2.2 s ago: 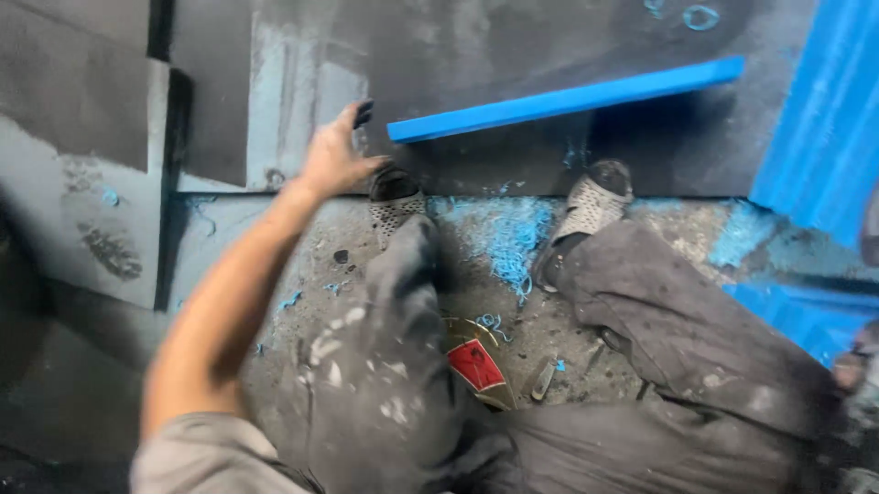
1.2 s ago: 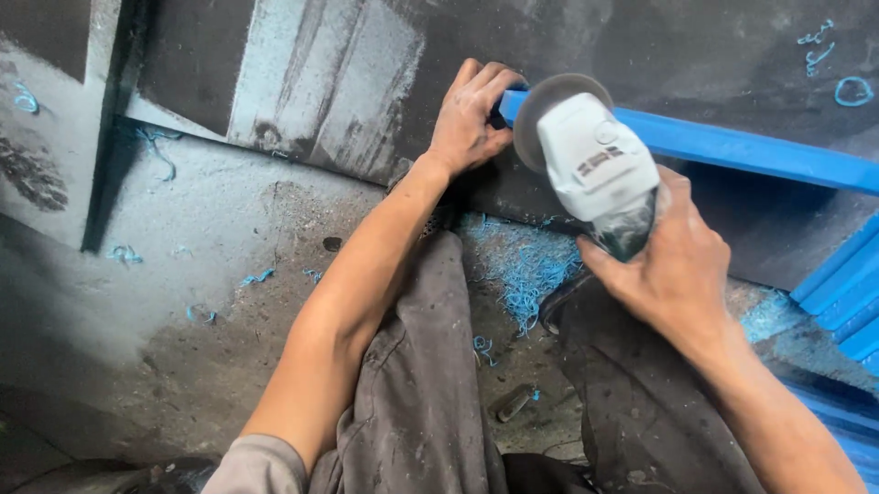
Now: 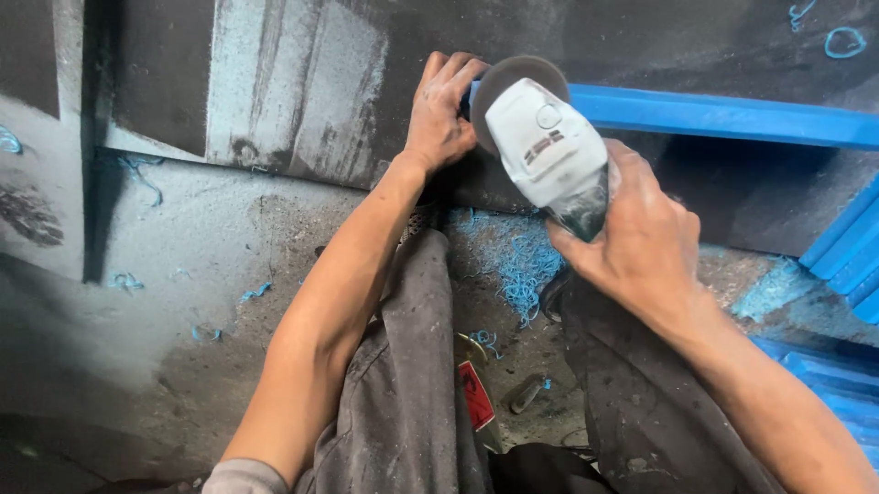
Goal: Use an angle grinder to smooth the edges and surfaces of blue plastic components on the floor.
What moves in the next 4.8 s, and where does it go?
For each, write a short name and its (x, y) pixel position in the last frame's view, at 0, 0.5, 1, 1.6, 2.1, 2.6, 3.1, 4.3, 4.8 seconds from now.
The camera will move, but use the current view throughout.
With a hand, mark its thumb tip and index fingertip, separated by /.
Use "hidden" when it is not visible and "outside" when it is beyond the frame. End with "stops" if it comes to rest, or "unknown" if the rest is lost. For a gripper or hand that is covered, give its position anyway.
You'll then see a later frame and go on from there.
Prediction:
white and green angle grinder: (566, 185) (581, 188) (656, 202) outside outside outside outside (818, 320) outside
blue plastic bar with two holes: (680, 114) (668, 121) (708, 115) (652, 114) (684, 125) (677, 120) (678, 120) (753, 122) (785, 188)
left hand: (488, 113)/(490, 75) (485, 116)/(487, 79) (475, 125)/(488, 83) (498, 123)/(494, 87) (503, 123)/(498, 92) (499, 119)/(489, 90) (494, 119)/(486, 88) (518, 101)/(515, 59) (793, 287)/(852, 228)
right hand: (557, 229)/(613, 146) (558, 227)/(618, 149) (627, 235)/(704, 176) (826, 237)/outside (877, 250)/outside outside outside/(865, 263) (811, 310)/(790, 296) outside

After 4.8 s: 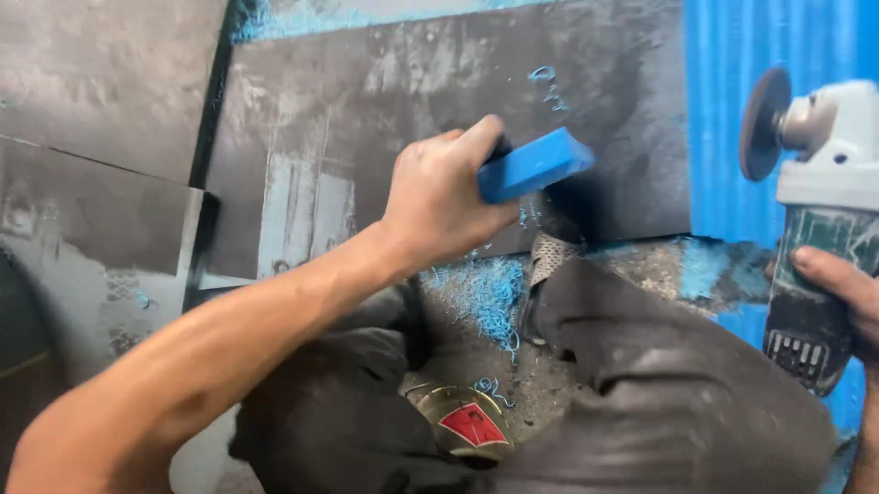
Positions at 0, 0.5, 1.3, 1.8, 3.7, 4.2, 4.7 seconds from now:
white and green angle grinder: (824, 233) outside (704, 371) (776, 381) hidden hidden (777, 373)
blue plastic bar with two holes: (536, 167) (521, 205) (527, 223) (547, 224) (246, 174) (253, 169) (234, 182)
left hand: (513, 203)/(493, 161) (517, 267)/(480, 217) (550, 281)/(538, 230) (543, 283)/(544, 234) (238, 270)/(223, 269) (243, 264)/(241, 268) (64, 267)/(88, 266)
right hand: (806, 260)/(802, 243) (780, 415)/(877, 295) (682, 431)/(745, 340) (715, 441)/(806, 338) unknown

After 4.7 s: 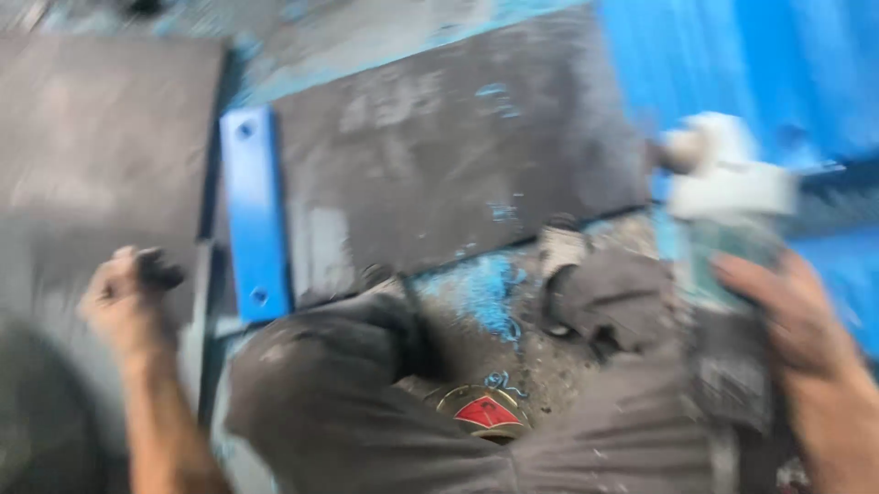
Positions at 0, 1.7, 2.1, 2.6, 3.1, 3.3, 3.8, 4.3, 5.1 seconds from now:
white and green angle grinder: (731, 254) (868, 271) outside outside outside (838, 341) (706, 246) (597, 167) (450, 242)
blue plastic bar with two holes: (772, 69) (772, 69) (772, 69) (741, 76) (575, 110) (514, 141) (496, 158) (471, 161) (445, 178)
right hand: (736, 268)/(716, 240) outside/(838, 248) outside outside/(873, 278) outside/(842, 303) outside/(817, 323) unknown

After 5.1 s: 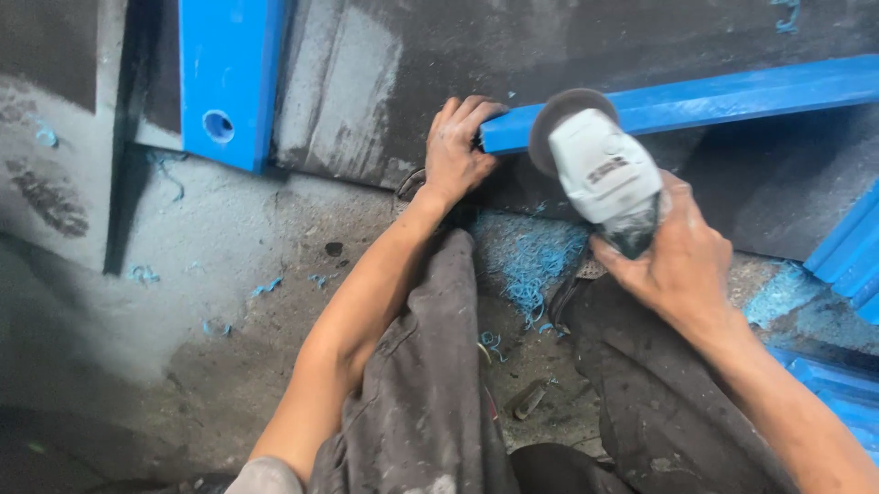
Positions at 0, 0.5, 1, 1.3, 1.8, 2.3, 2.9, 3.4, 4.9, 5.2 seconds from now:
white and green angle grinder: (621, 203) outside (828, 188) (596, 197) outside outside outside (583, 198) (648, 155) outside
blue plastic bar with two holes: (694, 103) (716, 93) (747, 104) (750, 96) (735, 107) (753, 109) (733, 90) (707, 101) (717, 103) (662, 127)
left hand: (492, 149)/(503, 111) (523, 150)/(518, 113) (523, 151)/(520, 113) (513, 142)/(515, 110) (512, 161)/(507, 128) (512, 161)/(509, 131) (520, 152)/(516, 116) (506, 143)/(512, 107) (516, 156)/(527, 120) (531, 154)/(532, 119)
right hand: (598, 244)/(654, 172) (857, 197)/outside (768, 211)/(876, 186) (605, 235)/(667, 171) (852, 204)/outside outside (872, 201)/outside (579, 236)/(631, 160) (639, 196)/(693, 130) (861, 172)/outside

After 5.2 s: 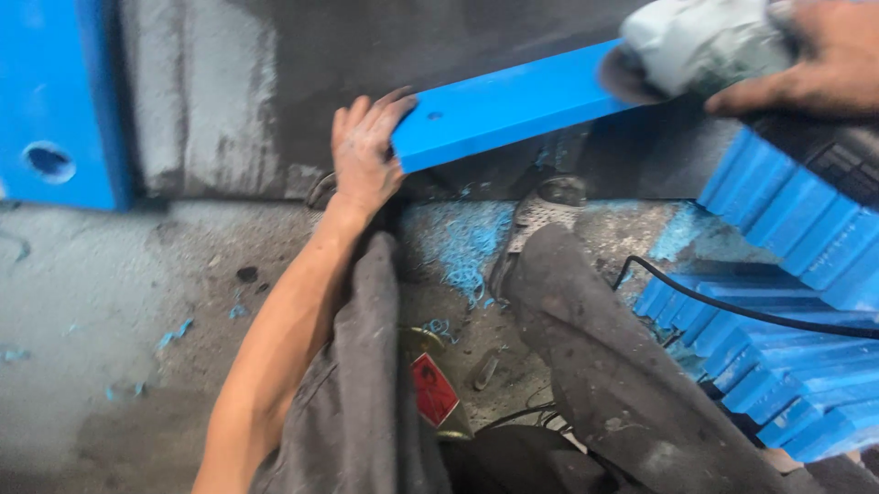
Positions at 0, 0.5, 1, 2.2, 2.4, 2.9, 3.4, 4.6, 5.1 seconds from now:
white and green angle grinder: (742, 52) (837, 83) outside outside outside outside outside outside outside
blue plastic bar with two holes: (543, 96) (575, 105) (806, 187) (754, 354) (698, 334) (654, 336) (636, 347) stops
left hand: (418, 138)/(411, 99) (398, 149)/(396, 116) (697, 228)/(763, 166) (724, 369)/(763, 336) (711, 356)/(741, 314) (703, 363)/(717, 316) (701, 372)/(711, 321) (687, 364)/(710, 318) (686, 363)/(708, 319)
right hand: (722, 114)/(744, 50) (800, 87)/(835, 74) outside outside outside outside outside outside outside

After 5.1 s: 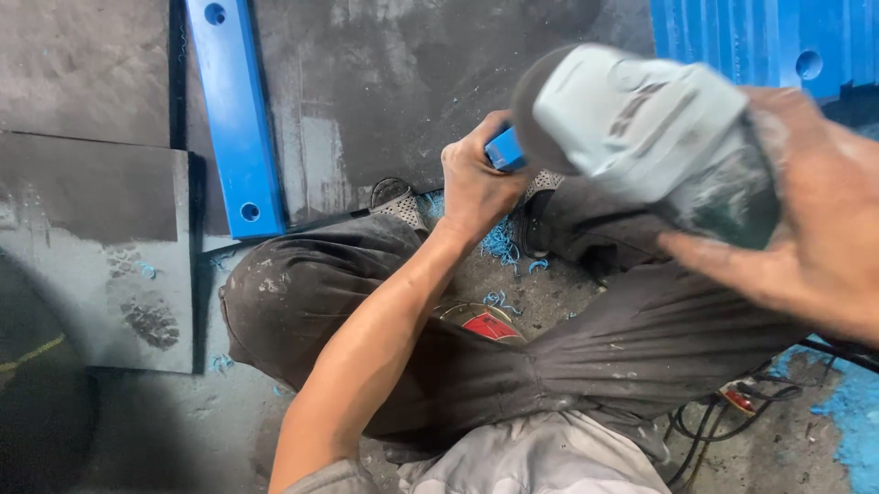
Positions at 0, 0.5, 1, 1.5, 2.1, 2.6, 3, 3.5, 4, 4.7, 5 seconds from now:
white and green angle grinder: (687, 165) (766, 136) (730, 145) (716, 145) (737, 136) (774, 104) (754, 135) (803, 92) (761, 118) (847, 97) (849, 103)
blue plastic bar with two holes: (505, 148) (541, 132) (526, 145) (513, 145) (521, 145) (541, 136) (524, 136) (537, 126) (526, 130) (484, 106) outside
left hand: (545, 152)/(528, 113) (546, 158)/(531, 113) (546, 157)/(531, 116) (546, 157)/(529, 116) (543, 160)/(530, 117) (541, 158)/(528, 119) (536, 159)/(525, 120) (534, 158)/(522, 122) (535, 155)/(522, 119) (505, 145)/(489, 123) (521, 57)/(502, 40)
right hand: (676, 236)/(711, 101) (710, 221)/(763, 91) (700, 210)/(765, 71) (684, 212)/(732, 74) (711, 209)/(769, 81) (724, 183)/(798, 61) (723, 208)/(791, 88) (752, 165)/(818, 40) (726, 191)/(797, 61) (866, 104)/(777, 120) (858, 108)/(786, 116)

